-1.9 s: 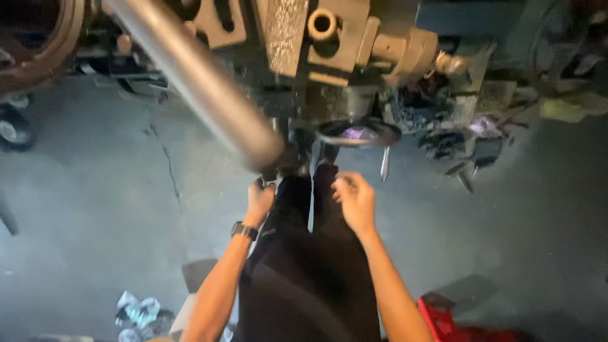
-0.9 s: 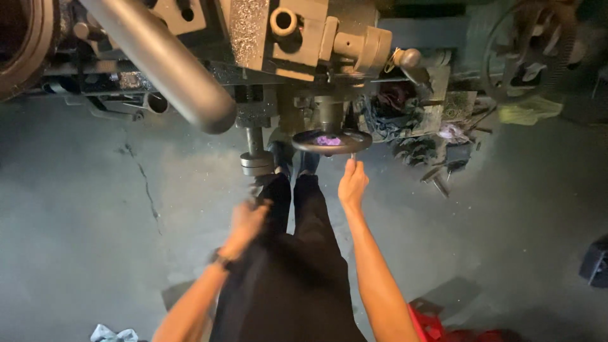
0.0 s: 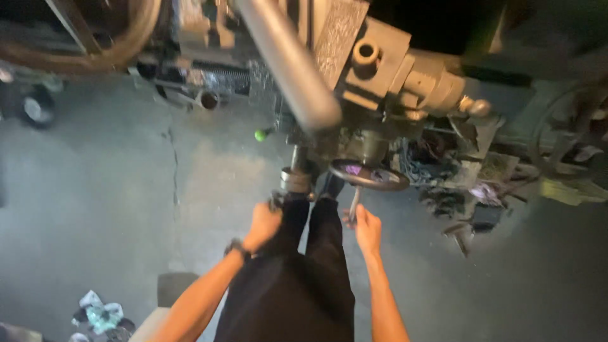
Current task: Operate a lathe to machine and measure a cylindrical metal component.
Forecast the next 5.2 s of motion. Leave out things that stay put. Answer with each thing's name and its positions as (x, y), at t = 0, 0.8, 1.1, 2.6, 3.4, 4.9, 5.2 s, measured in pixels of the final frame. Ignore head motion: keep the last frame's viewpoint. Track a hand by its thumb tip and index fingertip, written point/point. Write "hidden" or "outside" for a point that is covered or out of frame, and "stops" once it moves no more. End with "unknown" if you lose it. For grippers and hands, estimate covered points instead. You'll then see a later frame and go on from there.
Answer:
carriage handwheel: (369, 175) (364, 182) (362, 175) (354, 189) (341, 185) (325, 198) (325, 198)
cross-slide ball crank with dial: (293, 191) (286, 192) (286, 188) (272, 208) (252, 202) (240, 230) (240, 230)
lathe spindle control lever: hidden hidden hidden hidden hidden (66, 101) (33, 93)
left hand: (286, 208)/(288, 209) (278, 217)/(280, 211) (288, 224)/(290, 215) (297, 230)/(297, 228) (267, 227)/(252, 204) (59, 89)/(81, 94) (64, 109)/(104, 114)
right hand: (361, 211)/(348, 215) (332, 191)/(325, 196) (387, 190)/(383, 190) (327, 204)/(322, 208) (351, 192)/(354, 189) (173, 175)/(178, 164) (200, 210)/(204, 201)

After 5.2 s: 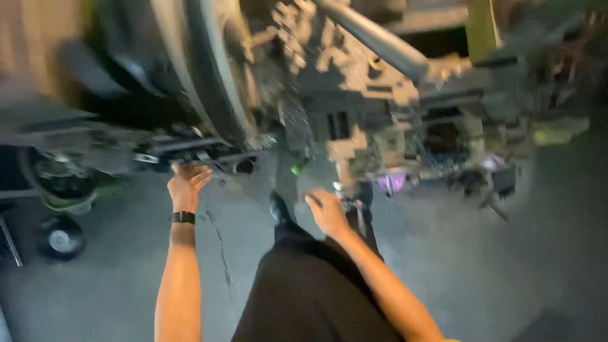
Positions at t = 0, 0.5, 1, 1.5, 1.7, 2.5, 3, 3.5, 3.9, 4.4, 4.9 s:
carriage handwheel: (391, 173) (391, 173) (383, 149) (386, 156) (386, 154) (386, 147) (383, 149) (371, 152) stops
cross-slide ball crank with dial: (351, 199) (348, 180) (336, 181) (357, 161) (351, 164) (352, 169) (360, 172) (353, 171) (356, 171) (350, 174) (356, 171)
left hand: (177, 164)/(198, 163) (339, 203)/(323, 200) (335, 194)/(333, 201) (342, 186)/(339, 188) (342, 189)/(336, 191) (346, 174)/(317, 180) (353, 189)/(336, 175) (349, 187)/(317, 177) (351, 185)/(318, 179) (334, 188)/(313, 181) (336, 185)/(323, 187)
right hand: (308, 199)/(306, 193) (416, 169)/(409, 166) (397, 154)/(394, 147) (405, 159)/(399, 155) (405, 160)/(400, 156) (376, 157)/(390, 151) (356, 161)/(377, 160) (378, 145)/(386, 142) (384, 147)/(384, 142) stops

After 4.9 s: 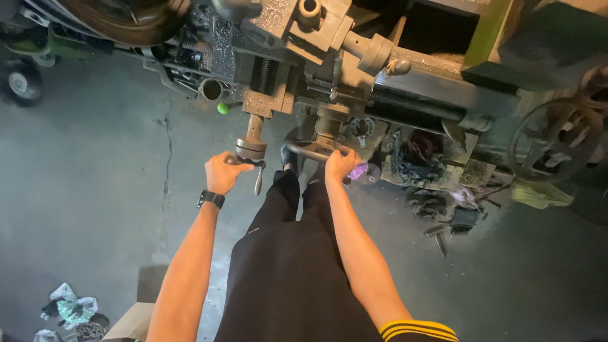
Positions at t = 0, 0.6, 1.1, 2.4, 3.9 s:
carriage handwheel: (319, 152) (319, 152) (319, 149) (262, 148) (341, 166)
cross-slide ball crank with dial: (247, 160) (245, 159) (239, 159) (222, 158) (280, 154)
left hand: (251, 166)/(238, 163) (250, 166)/(236, 164) (248, 165)/(234, 162) (72, 60)/(85, 56) (294, 167)/(294, 169)
right hand: (338, 153)/(341, 148) (344, 154)/(346, 146) (345, 151)/(350, 150) (249, 156)/(250, 148) (314, 177)/(314, 177)

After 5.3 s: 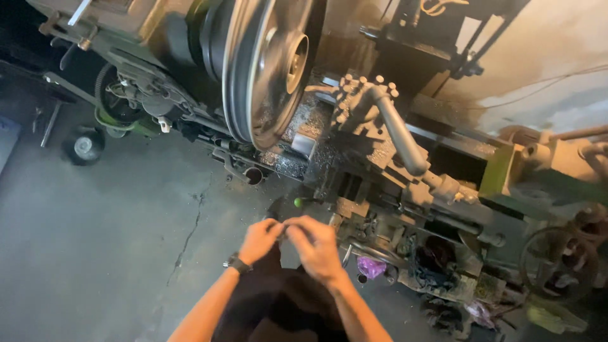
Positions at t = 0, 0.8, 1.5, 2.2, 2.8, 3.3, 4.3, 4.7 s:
spoked motorcycle wheel rim: (271, 62) (271, 62) (271, 62) (271, 62) (281, 78) (262, 58) (261, 69) (266, 63)
hollow brass-colored cylinder: hidden hidden (267, 198) (304, 216) (302, 223) (294, 204) stops
left hand: (279, 225)/(278, 224) (252, 139)/(249, 125) (262, 208)/(265, 208) (258, 116)/(269, 108) (227, 61)/(227, 52) (204, 81)/(207, 87) (235, 153)/(239, 143) (223, 97)/(226, 108)
right hand: (292, 229)/(287, 225) (272, 225)/(271, 225) (274, 209)/(277, 208) (291, 212)/(297, 207) (290, 214)/(295, 215) (277, 197)/(284, 199) stops

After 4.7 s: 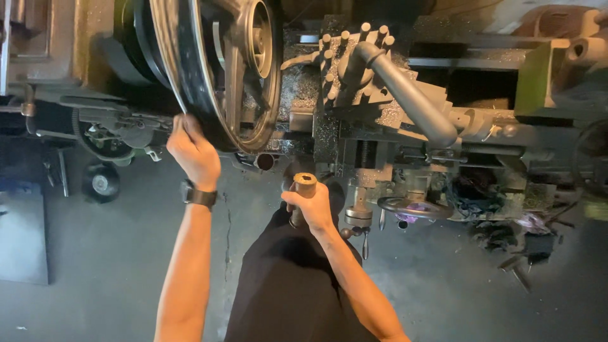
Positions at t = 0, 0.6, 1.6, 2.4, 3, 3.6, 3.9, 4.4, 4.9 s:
cross-slide ball crank with dial: (357, 227) (357, 227) (357, 227) (357, 227) (357, 227) (357, 227) (357, 227) (357, 227) (332, 217)
spoked motorcycle wheel rim: (219, 59) (194, 53) (186, 14) (186, 14) (186, 14) (203, 54) (228, 55) (205, 61) (205, 61)
hollow brass-colored cylinder: (302, 197) (299, 189) outside (160, 103) (164, 111) (167, 120) (167, 120) hidden hidden
lathe spindle control lever: (153, 155) (153, 155) (153, 155) (153, 155) (153, 155) (153, 155) (133, 146) (156, 160) (146, 123)
left hand: (187, 117)/(197, 126) (201, 158)/(210, 161) (219, 98)/(228, 86) (195, 116)/(215, 107) (244, 134)/(235, 133) (171, 162)/(178, 166) (152, 148)/(167, 150) (178, 157)/(197, 160) (299, 222)/(301, 224)
right hand: (285, 195)/(291, 192) (281, 181)/(288, 179) outside (122, 102)/(134, 100) (186, 192)/(191, 176) outside (226, 74)/(227, 93) (304, 218)/(304, 210) (431, 224)/(428, 220)

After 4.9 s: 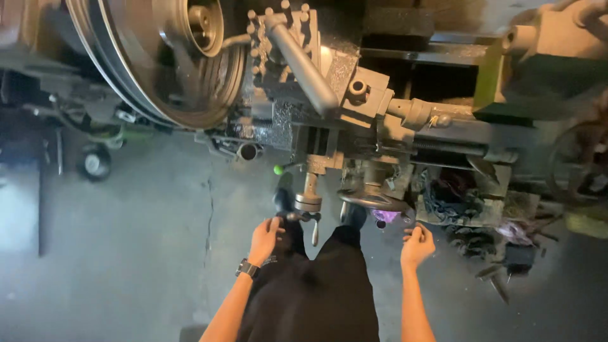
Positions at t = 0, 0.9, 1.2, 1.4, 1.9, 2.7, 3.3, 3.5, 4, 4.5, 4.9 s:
cross-slide ball crank with dial: (306, 214) (306, 217) (310, 213) (314, 220) (316, 224) (308, 218) (314, 219) stops
slim metal socket wrench: (379, 133) (379, 133) (379, 133) (379, 133) (379, 133) (379, 133) (379, 133) (410, 167) (455, 165) (401, 54) (388, 45)
left hand: (276, 219)/(281, 221) (292, 223)/(302, 230) (301, 224)/(317, 228) (303, 232)/(306, 234) (303, 235)/(304, 241) (318, 215)/(312, 211) (322, 212)/(287, 192) (336, 197)/(302, 173) (378, 89)/(360, 110) (375, 82)/(363, 106) (374, 77)/(363, 102)
right hand: (414, 226)/(412, 223) (339, 216)/(347, 217) (373, 214)/(376, 212) (395, 228)/(386, 234) (409, 225)/(399, 232) (395, 225)/(406, 229) (402, 215)/(405, 213) (407, 181)/(408, 171) (440, 178)/(438, 168) (409, 76)/(407, 68) (395, 63)/(392, 54)

